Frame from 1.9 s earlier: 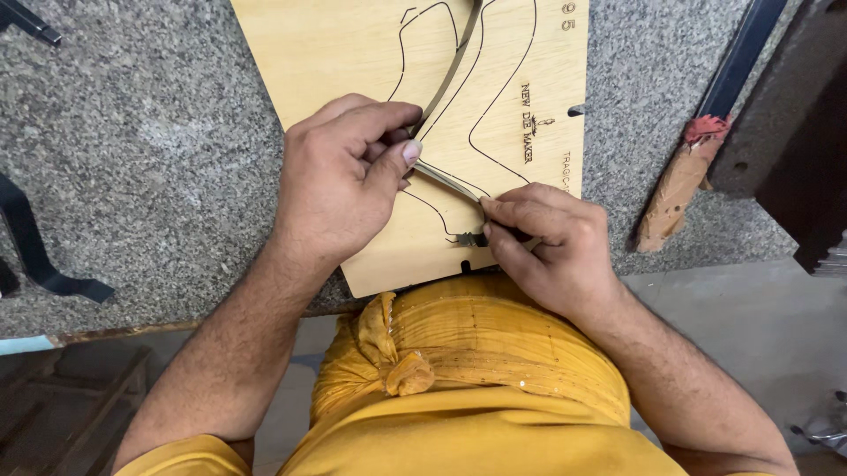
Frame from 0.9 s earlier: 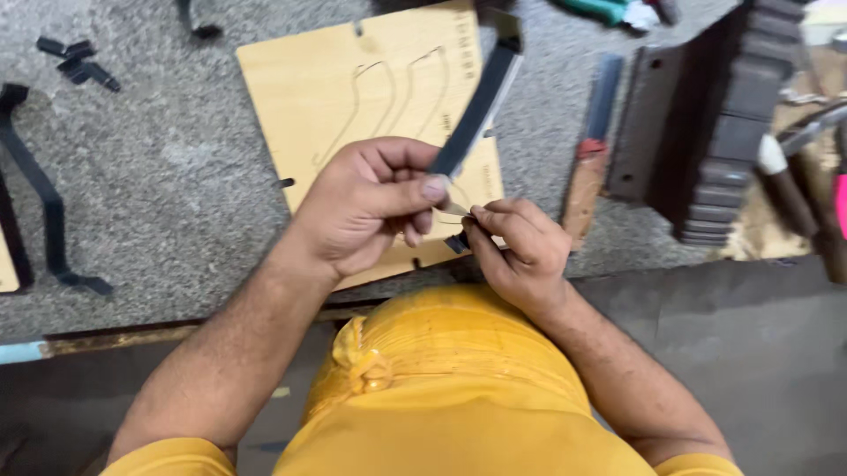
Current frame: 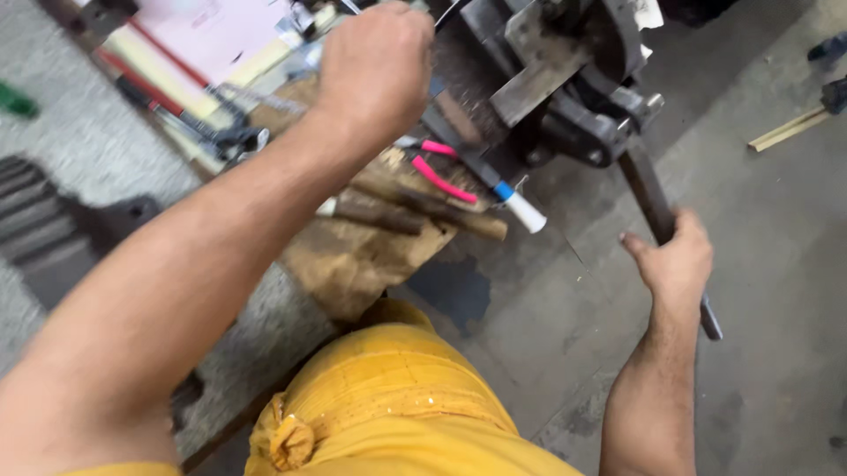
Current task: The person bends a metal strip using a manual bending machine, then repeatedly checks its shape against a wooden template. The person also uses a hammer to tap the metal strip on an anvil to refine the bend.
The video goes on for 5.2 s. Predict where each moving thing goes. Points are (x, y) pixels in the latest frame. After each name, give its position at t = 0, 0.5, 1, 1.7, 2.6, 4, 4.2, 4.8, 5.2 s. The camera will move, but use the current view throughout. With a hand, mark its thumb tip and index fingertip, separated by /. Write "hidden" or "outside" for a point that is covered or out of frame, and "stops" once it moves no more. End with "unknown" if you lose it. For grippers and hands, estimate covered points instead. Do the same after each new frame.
bent dark metal strip: (441, 19) outside outside outside outside outside outside outside outside
long steel lever handle of the bending machine: (666, 231) (700, 252) (688, 255) (686, 252) hidden hidden hidden hidden hidden
left hand: (411, 52)/(411, 58) (470, 6)/outside (460, 20)/(468, 10) outside outside outside outside outside outside
right hand: (628, 232)/(679, 219) (660, 245)/(686, 251) (654, 254)/(668, 255) (652, 249)/(667, 251) (264, 378)/(261, 363) outside outside outside outside

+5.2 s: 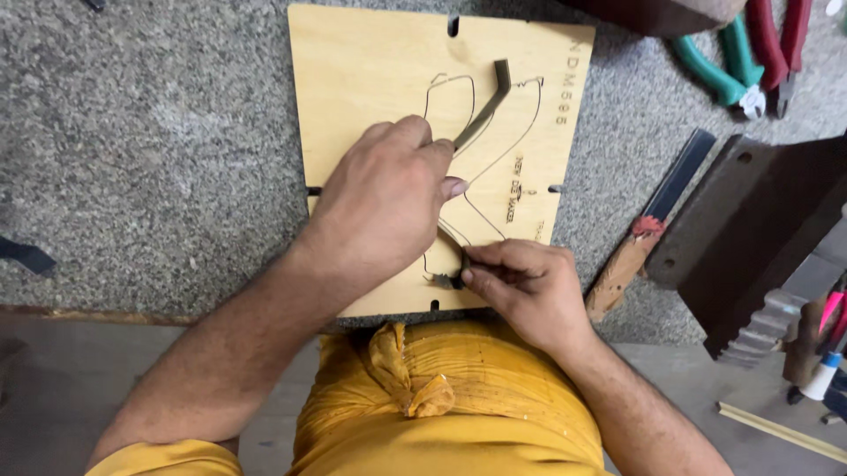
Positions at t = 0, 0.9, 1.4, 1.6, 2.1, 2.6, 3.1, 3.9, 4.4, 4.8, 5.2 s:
bent dark metal strip: (450, 165) (514, 201) outside outside outside outside outside outside outside outside outside
long steel lever handle of the bending machine: hidden hidden outside outside outside outside (810, 470) (806, 473) outside outside (846, 471)
left hand: (450, 183)/(442, 157) (513, 201)/(534, 179) outside outside outside outside outside outside outside outside outside
right hand: (470, 274)/(473, 252) (630, 348)/(640, 326) outside (828, 452)/outside outside outside outside outside outside outside (825, 461)/(833, 464)

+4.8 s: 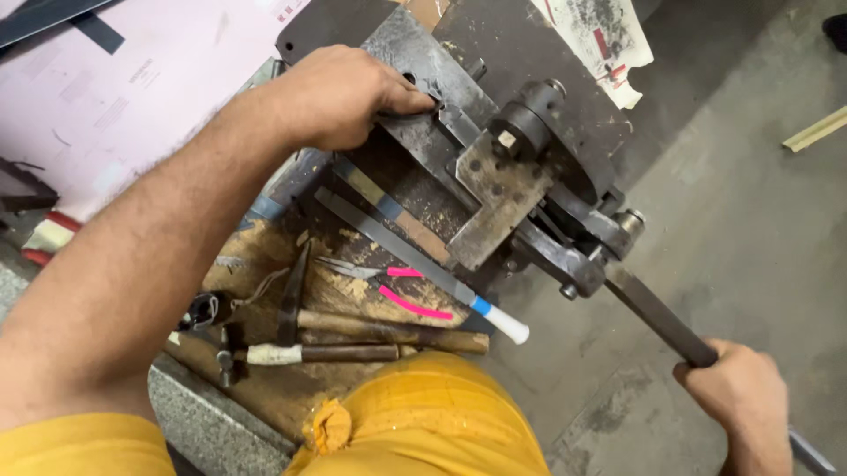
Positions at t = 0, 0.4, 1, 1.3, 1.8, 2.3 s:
bent dark metal strip: (437, 104) (292, 306) outside outside outside outside
long steel lever handle of the bending machine: (701, 357) (660, 324) hidden hidden hidden hidden
left hand: (348, 105)/(424, 93) (291, 231)/(380, 191) outside outside outside outside
right hand: (678, 357)/(685, 340) (639, 331)/(662, 313) outside outside outside outside

